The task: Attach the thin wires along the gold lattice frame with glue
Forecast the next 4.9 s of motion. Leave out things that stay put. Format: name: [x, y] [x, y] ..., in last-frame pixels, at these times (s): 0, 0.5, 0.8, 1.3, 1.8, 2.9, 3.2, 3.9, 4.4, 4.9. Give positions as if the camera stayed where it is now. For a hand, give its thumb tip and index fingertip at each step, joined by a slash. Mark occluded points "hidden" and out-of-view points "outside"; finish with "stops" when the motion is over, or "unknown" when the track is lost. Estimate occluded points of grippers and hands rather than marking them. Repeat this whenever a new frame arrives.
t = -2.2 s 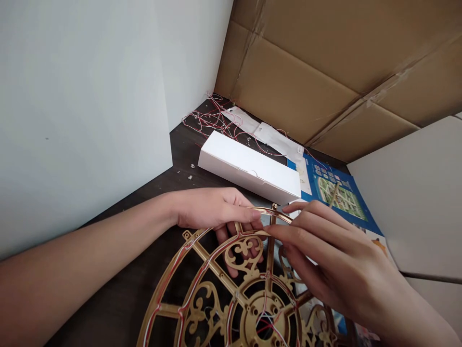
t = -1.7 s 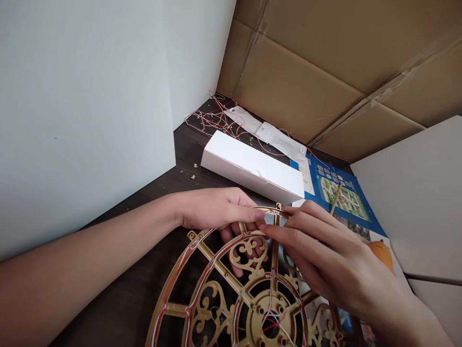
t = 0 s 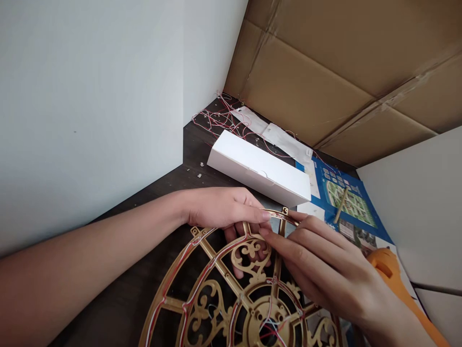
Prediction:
gold lattice wheel frame with wires: [269, 330] [270, 330] [271, 330] [271, 331] [271, 334] [279, 346] outside outside outside outside
small wooden stick: hidden hidden hidden hidden hidden [278, 231] [285, 234] [299, 242] [306, 247] [314, 252]
left hand: [292, 224]/[268, 242] [278, 219]/[278, 251] [282, 220]/[282, 251] [286, 221]/[281, 251] [287, 219]/[278, 250] [293, 218]/[276, 249] [294, 223]/[274, 242] [290, 220]/[279, 254] [293, 225]/[275, 249] [293, 225]/[273, 251]
right hand: [286, 250]/[263, 234] [289, 249]/[269, 237] [286, 250]/[269, 239] [283, 251]/[266, 236] [284, 250]/[264, 238] [303, 240]/[283, 234] [285, 274]/[252, 266] [318, 239]/[296, 240] [308, 249]/[292, 240] [296, 246]/[278, 239]

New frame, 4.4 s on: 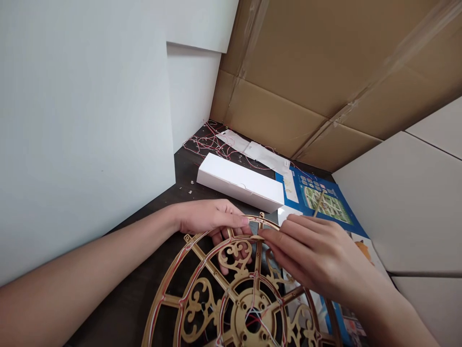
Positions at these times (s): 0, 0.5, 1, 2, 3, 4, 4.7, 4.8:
small wooden stick: [270, 239] [275, 242] [281, 245] hidden hidden [286, 244] [279, 245] [278, 245]
right hand: [270, 240]/[261, 236] [263, 240]/[251, 237] [259, 239]/[244, 230] [261, 241]/[244, 232] [276, 238]/[256, 235] [263, 239]/[243, 232] [258, 240]/[238, 232] [257, 239]/[238, 232]

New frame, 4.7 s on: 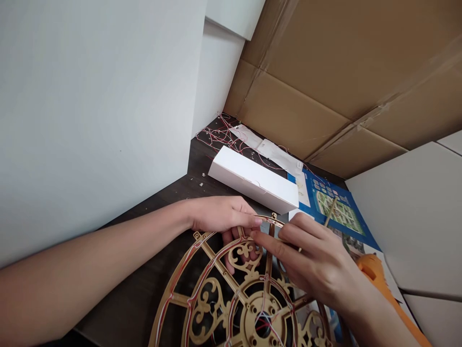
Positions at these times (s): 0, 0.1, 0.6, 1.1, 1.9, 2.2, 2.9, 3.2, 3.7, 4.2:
gold lattice wheel frame with wires: [263, 324] [263, 324] [264, 327] [268, 327] [265, 329] [263, 327] [272, 333] [278, 346] outside outside
small wooden stick: [300, 250] [299, 250] hidden hidden hidden hidden [315, 200] [345, 196] hidden hidden
left hand: [274, 223]/[264, 251] [270, 223]/[264, 252] [274, 223]/[269, 252] [277, 228]/[260, 244] [275, 224]/[259, 249] [270, 223]/[258, 247] [277, 230]/[265, 250] [272, 250]/[263, 246] [272, 259]/[264, 248] [274, 259]/[264, 249]
right hand: [275, 242]/[253, 232] [274, 241]/[253, 231] [270, 246]/[253, 233] [274, 247]/[264, 236] [267, 243]/[257, 241] [264, 241]/[253, 239] [325, 203]/[310, 203] [350, 200]/[336, 206] [334, 238]/[319, 226] [299, 282]/[289, 252]

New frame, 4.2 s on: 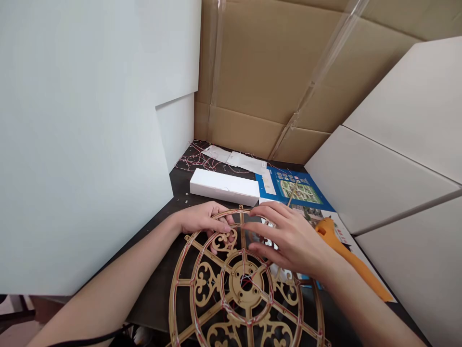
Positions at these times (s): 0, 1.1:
gold lattice wheel frame with wires: [246, 283] [248, 274]
left hand: [234, 233]/[233, 232] [230, 227]/[230, 221]
right hand: [250, 241]/[245, 227] [321, 211]/[300, 207]

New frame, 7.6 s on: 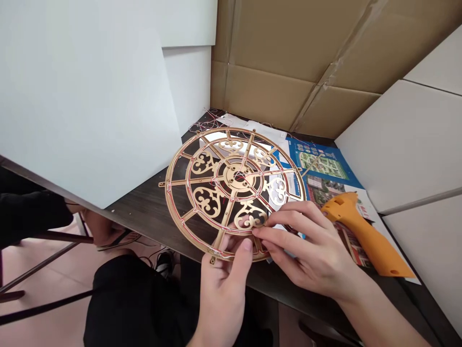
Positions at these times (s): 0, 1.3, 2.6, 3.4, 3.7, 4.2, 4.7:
gold lattice wheel frame with wires: [239, 180] [238, 188] [234, 190] [234, 191] [234, 192] [234, 192] [231, 190]
left hand: [249, 235]/[244, 212] [243, 239]/[244, 233] [240, 239]/[241, 234] [241, 240]/[242, 233] [238, 242]/[242, 236] [240, 243]/[240, 236] [224, 238]/[239, 229]
right hand: [269, 236]/[258, 233] [265, 281]/[254, 252] [259, 268]/[253, 253] [255, 265]/[252, 249] [255, 261]/[251, 250] [258, 254]/[253, 256] [256, 253]/[247, 247]

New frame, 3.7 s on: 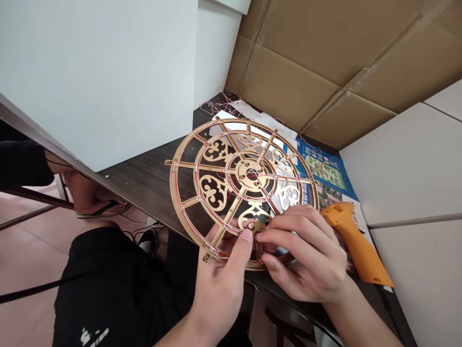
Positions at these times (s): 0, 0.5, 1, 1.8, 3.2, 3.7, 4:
left hand: [250, 229]/[253, 224] [252, 230]/[251, 223] [236, 223]/[249, 217] [250, 228]/[248, 221] [251, 228]/[251, 225] [235, 222]/[250, 221] [236, 222]/[249, 219]
right hand: [265, 250]/[260, 239] [267, 244]/[262, 245] [266, 243]/[258, 236] [264, 243]/[259, 238] [270, 256]/[262, 246] [270, 254]/[262, 239] [278, 240]/[274, 232]

